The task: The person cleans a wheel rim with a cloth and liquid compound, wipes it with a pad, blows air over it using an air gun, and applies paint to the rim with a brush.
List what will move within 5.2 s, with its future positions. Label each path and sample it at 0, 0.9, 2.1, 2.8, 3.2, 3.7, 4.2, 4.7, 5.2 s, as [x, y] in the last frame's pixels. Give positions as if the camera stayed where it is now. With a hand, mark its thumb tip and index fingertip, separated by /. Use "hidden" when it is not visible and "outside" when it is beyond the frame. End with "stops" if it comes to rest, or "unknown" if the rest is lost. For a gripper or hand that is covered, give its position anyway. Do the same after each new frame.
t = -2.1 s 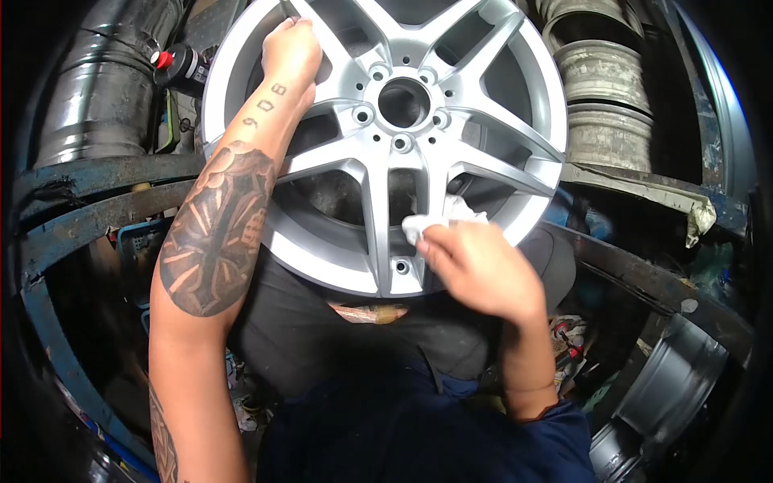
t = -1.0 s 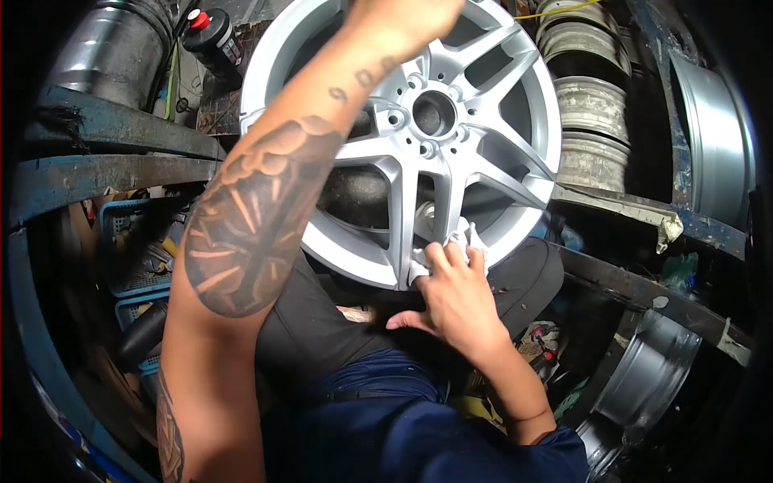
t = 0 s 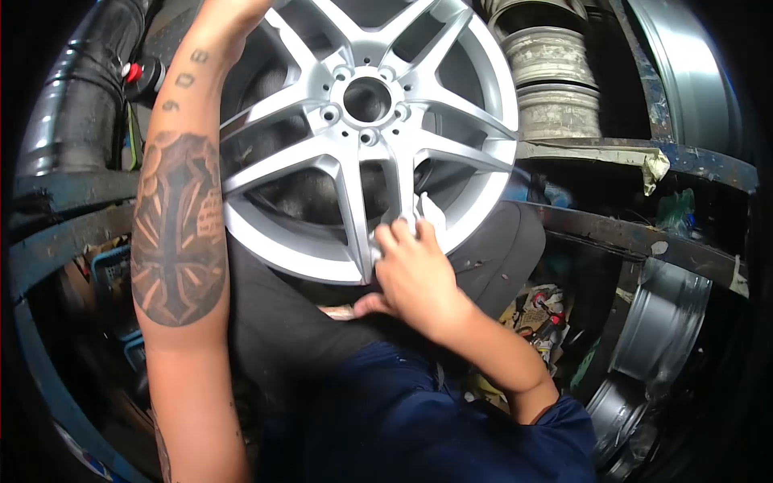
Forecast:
white cloth: [418, 221] [412, 222] [406, 208] [420, 234] [420, 230] [410, 236] [411, 211] [405, 211] [413, 221]
left hand: outside outside [355, 29]/[348, 21] [366, 32]/[364, 30] [371, 31]/[366, 25] [371, 35]/[362, 34] [324, 24]/[339, 18] [347, 20]/[331, 28] [342, 41]/[334, 38]
right hand: [360, 308]/[396, 270] [356, 315]/[397, 274] [371, 281]/[403, 237] [413, 304]/[416, 260] [388, 304]/[403, 286] [384, 308]/[393, 284] [378, 295]/[394, 266] [381, 302]/[394, 265] [384, 305]/[394, 275]

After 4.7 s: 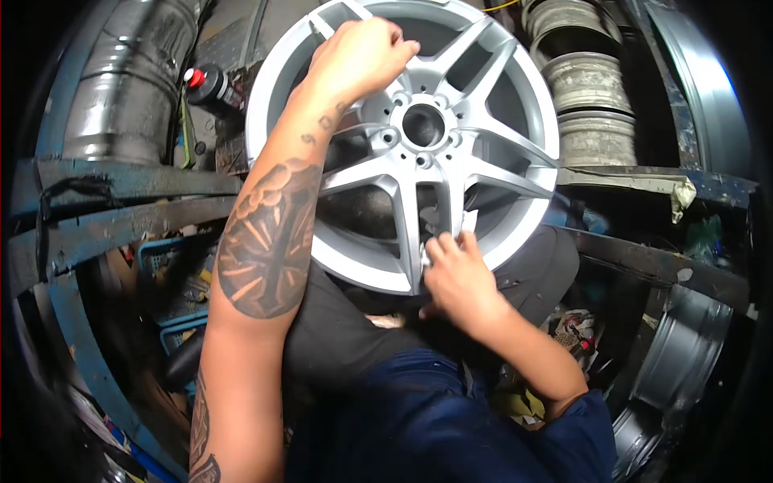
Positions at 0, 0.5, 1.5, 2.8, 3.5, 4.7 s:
left hand: [409, 53]/[393, 58] [403, 72]/[395, 68] [563, 384]/[587, 350] [502, 410]/[502, 403] [581, 291]/[587, 270] outside
right hand: [426, 313]/[441, 279] [429, 316]/[441, 289] [430, 279]/[433, 265] [422, 301]/[429, 275] [426, 303]/[440, 278] [421, 300]/[437, 275]

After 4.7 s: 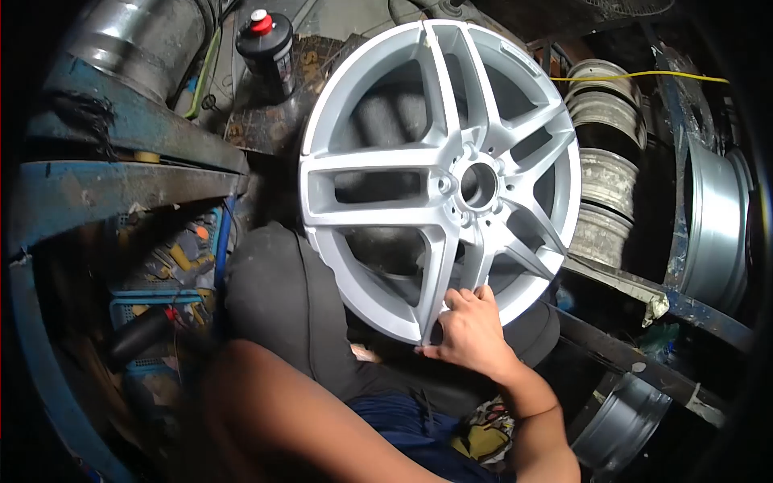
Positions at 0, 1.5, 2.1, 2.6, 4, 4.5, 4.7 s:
left hand: outside [512, 152]/[511, 124] [500, 154]/[507, 125] [517, 164]/[516, 151] [536, 116]/[492, 101] outside outside
right hand: [428, 352]/[448, 332] [424, 366]/[453, 345] [416, 366]/[451, 343] [419, 359]/[444, 339] [422, 369]/[447, 350] [424, 360]/[445, 340] [422, 373]/[445, 349]

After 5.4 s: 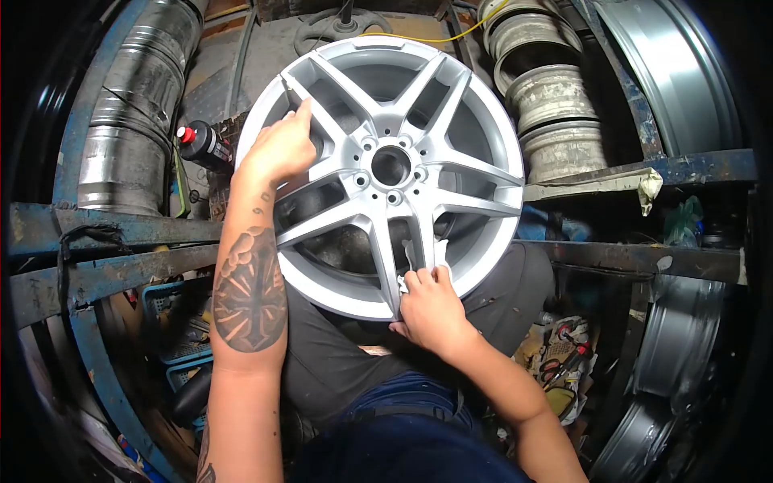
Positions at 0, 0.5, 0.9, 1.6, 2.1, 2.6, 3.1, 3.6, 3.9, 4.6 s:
white cloth: [430, 260] [432, 266] [431, 263] [430, 261] [447, 267] [436, 267] [431, 269] [457, 209] [450, 157] [452, 164]
left hand: [297, 142]/[302, 103] [293, 134]/[296, 92] [325, 154]/[332, 130] [307, 126]/[320, 100] [321, 123]/[325, 99] [328, 127]/[334, 103] [319, 122]/[325, 99] [344, 138]/[387, 104] [439, 163]/[436, 75] [429, 165]/[436, 149]
right hand: [394, 328]/[416, 308] [401, 341]/[419, 319] [395, 334]/[415, 312] [414, 311]/[421, 307] [445, 320]/[459, 294] [406, 325]/[417, 316] [406, 333]/[421, 313] [463, 231]/[447, 212] [490, 130]/[444, 116] [475, 154]/[442, 141]

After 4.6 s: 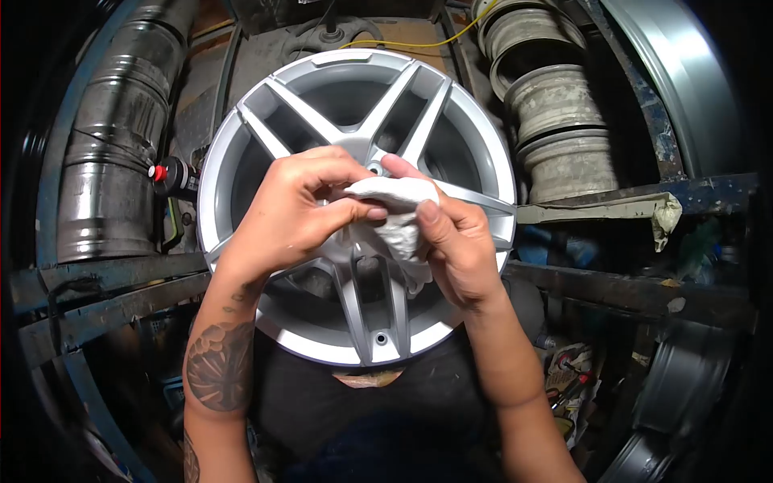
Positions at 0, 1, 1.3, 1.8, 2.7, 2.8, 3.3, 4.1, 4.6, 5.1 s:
white cloth: [396, 217] [430, 327] [414, 317] [421, 313] [408, 325] [406, 315] [367, 333] [334, 211] [387, 234] [364, 251]
black compound bottle with red cap: [178, 179] [178, 179] [178, 179] [178, 179] [178, 179] [178, 179] [167, 178] [187, 215] [224, 105] [246, 138]
left hand: [369, 219]/[379, 198] [295, 182]/[291, 166] [280, 175]/[283, 162] [206, 125]/[216, 108] [303, 198]/[313, 163] [275, 221]/[292, 182] [183, 157]/[157, 157] [189, 179]/[199, 190] [209, 103]/[230, 74] [161, 105]/[253, 71]
right hand: [421, 208]/[385, 188] [383, 395]/[390, 359] [376, 388]/[388, 354] [426, 340]/[418, 315] [377, 386]/[389, 360] [374, 377]/[387, 350] [374, 356]/[374, 334] [340, 224]/[329, 217] [360, 187]/[345, 199] [320, 247]/[325, 250]

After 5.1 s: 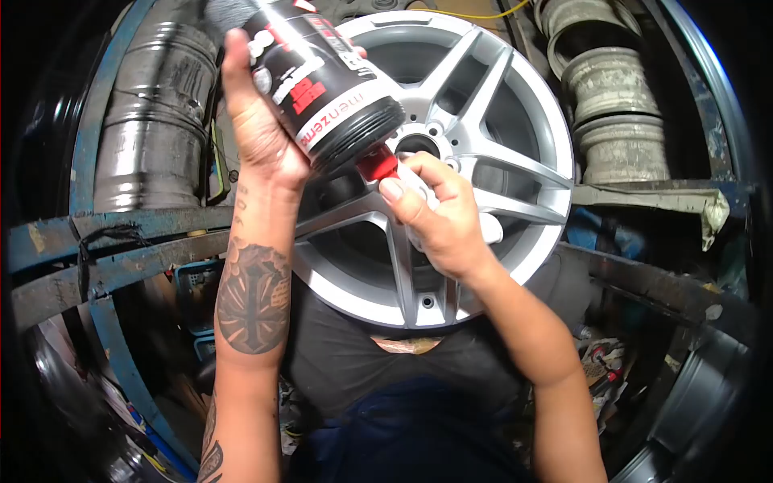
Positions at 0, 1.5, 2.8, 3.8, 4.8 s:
white cloth: [429, 199] [418, 192] [463, 183] [446, 165] [461, 153]
black compound bottle with red cap: [312, 75] [208, 111] [219, 137] stops
left hand: [219, 42]/[317, 16] [186, 107]/[214, 97] [425, 168]/[410, 55] [399, 139]/[438, 87] [449, 146]/[435, 89]
right hand: [384, 189]/[386, 196] [415, 151]/[403, 134] [485, 123]/[446, 108] [469, 124]/[424, 115] [513, 121]/[463, 100]

